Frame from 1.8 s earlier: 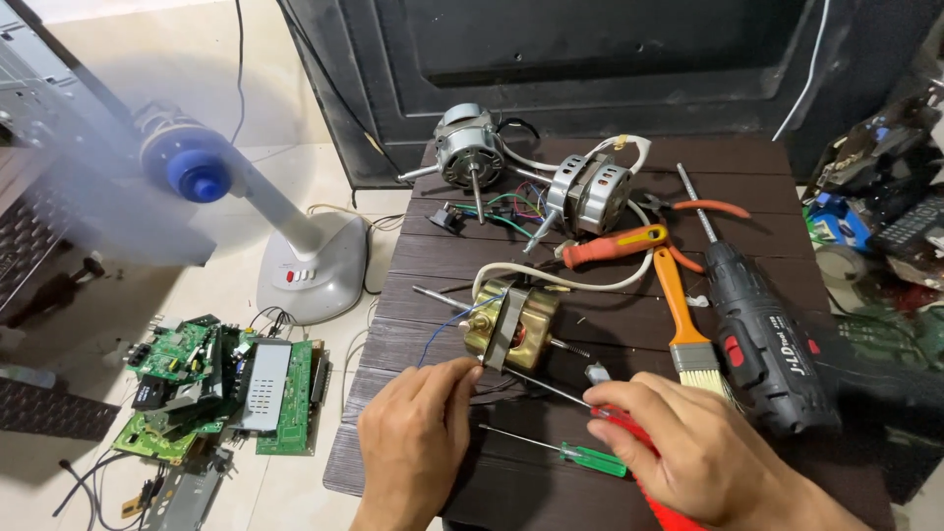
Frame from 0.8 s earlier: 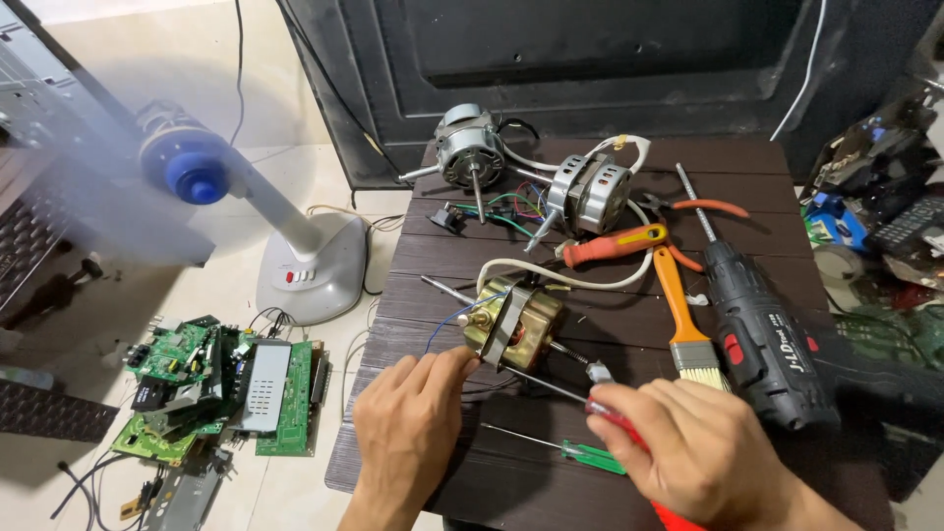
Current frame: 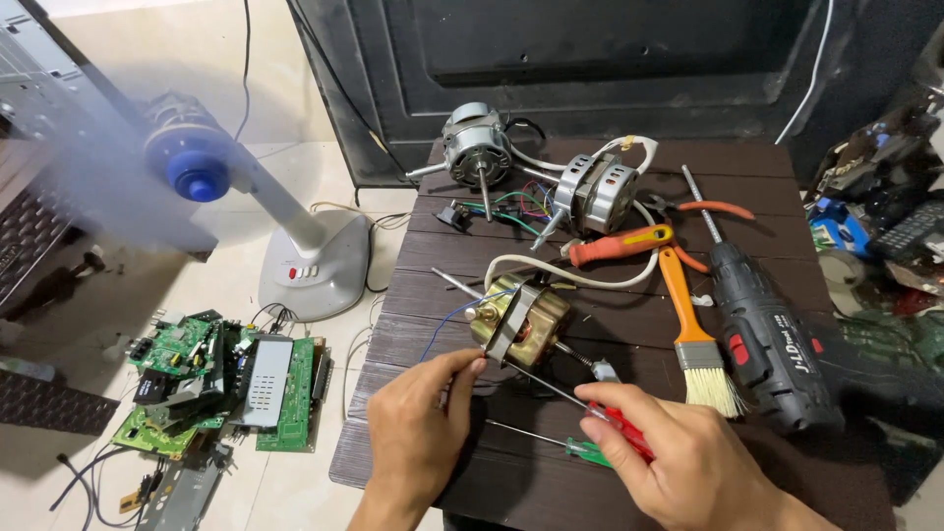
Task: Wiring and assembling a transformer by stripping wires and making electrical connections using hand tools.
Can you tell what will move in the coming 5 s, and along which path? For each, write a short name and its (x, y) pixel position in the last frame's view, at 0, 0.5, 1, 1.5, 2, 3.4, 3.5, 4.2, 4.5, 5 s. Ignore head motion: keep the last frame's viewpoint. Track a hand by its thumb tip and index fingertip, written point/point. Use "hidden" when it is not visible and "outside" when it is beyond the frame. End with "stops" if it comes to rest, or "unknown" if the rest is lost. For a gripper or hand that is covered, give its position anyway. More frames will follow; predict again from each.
brass-coloured motor with wires: (521, 320) (533, 322) (524, 329) (523, 337) (526, 335) (532, 336) (533, 337) (533, 335) (530, 334) (536, 330)
red-handled screwdriver: (593, 410) (597, 371) (591, 376) (578, 380) (571, 375) (601, 412) (600, 405) (565, 353) (568, 354) (584, 351)
left hand: (473, 365)/(475, 355) (503, 375)/(501, 364) (483, 383)/(489, 369) (477, 370)/(480, 372) (476, 369)/(478, 379) (488, 356)/(492, 366) (490, 357)/(494, 367) (491, 360)/(495, 362) (493, 362)/(495, 366) (505, 361)/(509, 369)
right hand: (594, 431)/(585, 395) (627, 387)/(612, 370) (627, 421)/(611, 394) (623, 429)/(601, 400) (614, 435)/(597, 412) (619, 472)/(638, 429) (619, 455)/(633, 427) (593, 419)/(589, 383) (594, 421)/(585, 396) (593, 411)/(599, 402)

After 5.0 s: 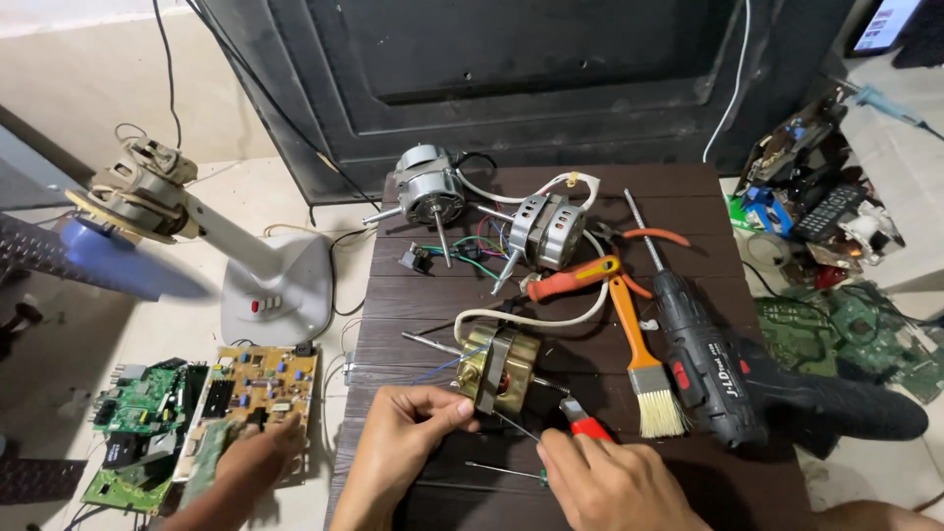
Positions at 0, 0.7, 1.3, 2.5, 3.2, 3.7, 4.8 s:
brass-coloured motor with wires: (497, 369) (492, 362) (484, 351) stops
red-handled screwdriver: (531, 435) (528, 426) (569, 336) (536, 372) stops
small black capacitor with leads: hidden hidden hidden (365, 455) (367, 465) (370, 475) hidden
left hand: (469, 409)/(474, 415) (465, 408)/(467, 416) (501, 426)/(444, 307) (376, 461)/(379, 434) (365, 427)/(360, 420) (415, 446)/(414, 426) (414, 467)/(409, 460)
right hand: (551, 452)/(555, 445) (550, 445)/(552, 459) (592, 364)/(595, 342) (468, 516)/(447, 511) (412, 490)/(395, 477) (447, 464)/(429, 451) (457, 450)/(445, 440)

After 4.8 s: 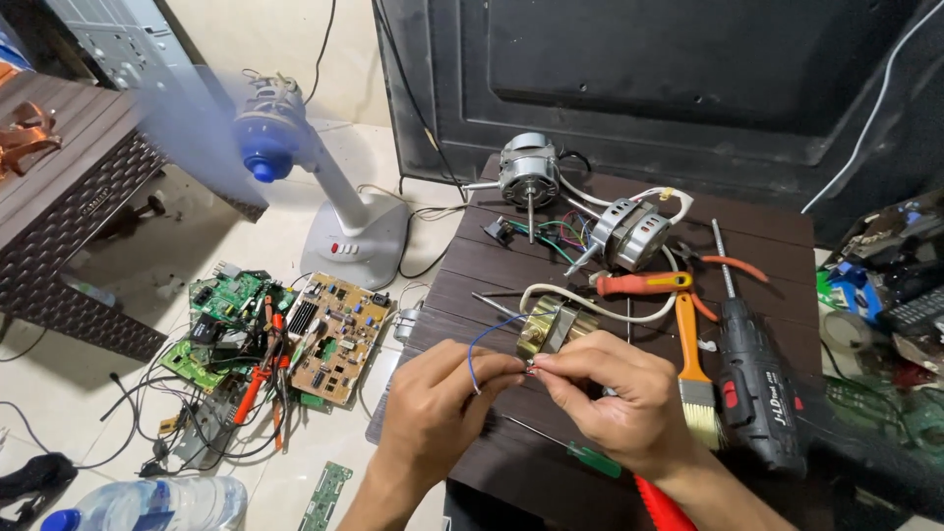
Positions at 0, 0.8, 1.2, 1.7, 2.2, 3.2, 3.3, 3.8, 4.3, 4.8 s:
small black capacitor with leads: hidden (474, 401) (472, 401) (474, 391) (502, 402) hidden hidden hidden hidden (466, 385)
left hand: (513, 377)/(514, 367) (529, 400)/(525, 357) (517, 394)/(518, 390) (517, 385)/(521, 381) (512, 373)/(514, 346) (517, 384)/(516, 372) (516, 386)/(517, 372) (513, 382)/(517, 372) (512, 384)/(518, 376) (521, 390)/(518, 381)
right hand: (545, 379)/(541, 365) (547, 387)/(542, 373) (544, 394)/(536, 384) (547, 391)/(544, 381) (553, 376)/(551, 370) (551, 385)/(546, 379) (548, 388)/(544, 379) (549, 391)/(544, 383) (552, 396)/(543, 386) (560, 384)/(539, 359)

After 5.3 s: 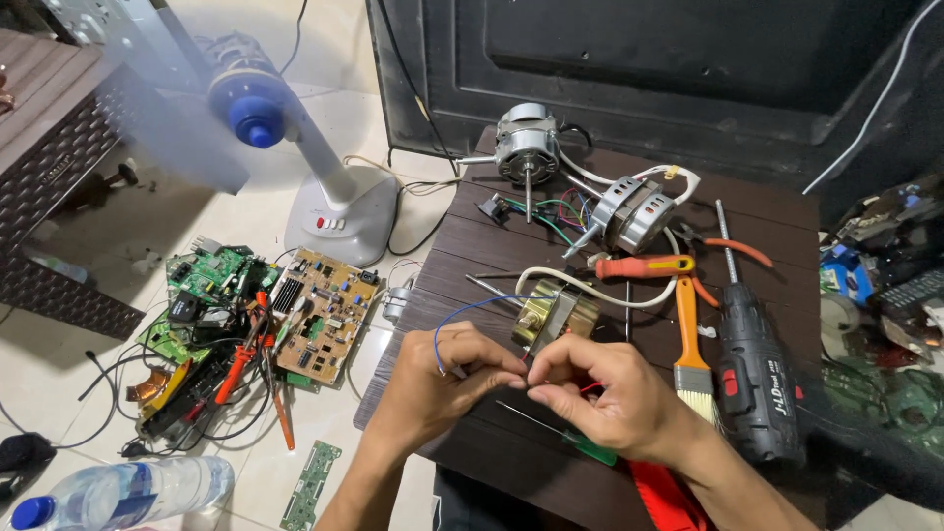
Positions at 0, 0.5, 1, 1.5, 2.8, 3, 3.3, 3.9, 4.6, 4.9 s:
left hand: (520, 384)/(517, 370) (521, 375)/(515, 360) (516, 365)/(516, 355) (521, 370)/(514, 357) (525, 372)/(528, 350) (524, 373)/(527, 360) (527, 376)/(524, 366) (524, 378)/(519, 368) (528, 393)/(522, 383) (523, 388)/(526, 389)
right hand: (541, 399)/(538, 389) (564, 393)/(562, 348) (550, 369)/(539, 346) (548, 375)/(538, 358) (551, 376)/(544, 363) (549, 378)/(543, 363) (554, 380)/(542, 366) (544, 390)/(539, 364) (557, 398)/(544, 389) (544, 388)/(552, 378)

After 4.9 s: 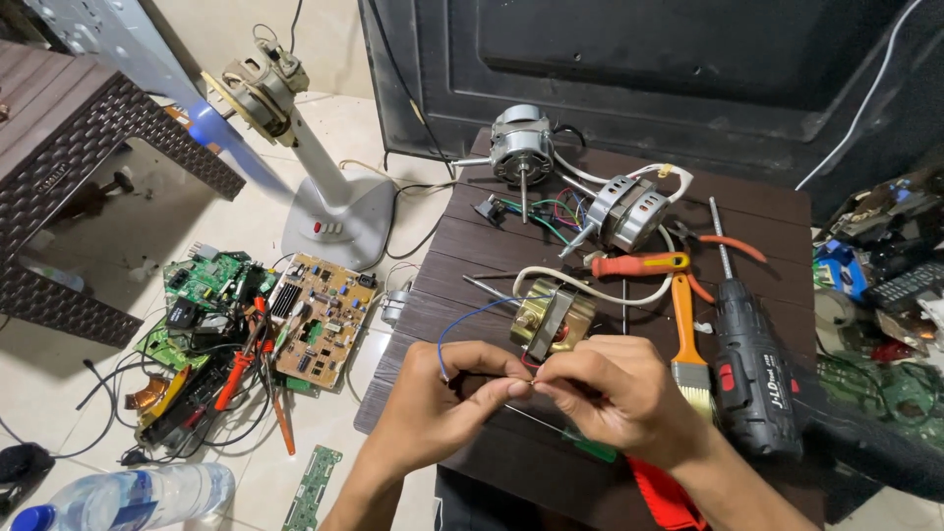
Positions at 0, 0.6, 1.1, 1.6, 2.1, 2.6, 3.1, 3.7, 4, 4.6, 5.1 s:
small black capacitor with leads: (468, 385) (473, 386) (466, 369) (459, 353) (471, 358) (472, 330) (463, 338) (490, 318) (500, 313) (510, 306) (516, 336)
red utility knife: (656, 487) (656, 487) (656, 487) (656, 487) (656, 487) (680, 469) (686, 488) (693, 500) (696, 506) (689, 481) (680, 455)
left hand: (517, 389)/(520, 389) (522, 382)/(524, 373) (522, 369)/(522, 357) (503, 350)/(508, 335) (476, 408)/(467, 319) (482, 346)/(466, 294) (461, 355)/(465, 326) (500, 334)/(496, 307) (518, 333)/(511, 297) (516, 328)/(505, 290) (505, 352)/(509, 317)
right hand: (538, 388)/(545, 378) (536, 371)/(542, 361) (544, 369)/(548, 358) (546, 368)/(553, 301) (721, 394)/(710, 367) (663, 464)/(671, 416) (661, 476)/(686, 429) (670, 474)/(694, 431) (674, 479)/(696, 434) (667, 472)/(689, 427) (660, 471)/(683, 423)

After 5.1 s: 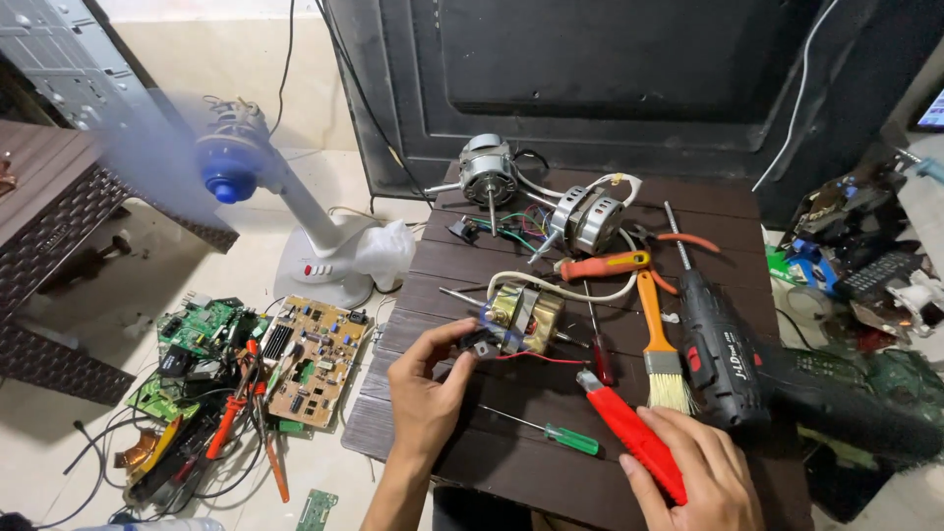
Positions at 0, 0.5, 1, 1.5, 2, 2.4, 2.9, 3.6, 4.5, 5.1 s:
red utility knife: (631, 435) (626, 435) (630, 438) (633, 436) (635, 433) (634, 437) (635, 438) (637, 437) (635, 438) (620, 415)
left hand: (470, 360)/(471, 326) (474, 360)/(463, 331) (477, 369)/(452, 353) (482, 378)/(467, 354) (483, 375)/(468, 340) (476, 371)/(481, 330) (482, 376)/(493, 337) (480, 371)/(499, 334) (489, 376)/(496, 335) (488, 370)/(489, 334)
right hand: (630, 466)/(645, 415) (628, 467)/(643, 416) (630, 465)/(644, 416) (630, 466)/(645, 415) (630, 464)/(646, 414) (630, 468)/(645, 417) (632, 468)/(648, 418) (633, 466)/(649, 415) (631, 462)/(641, 417) (561, 448)/(563, 427)

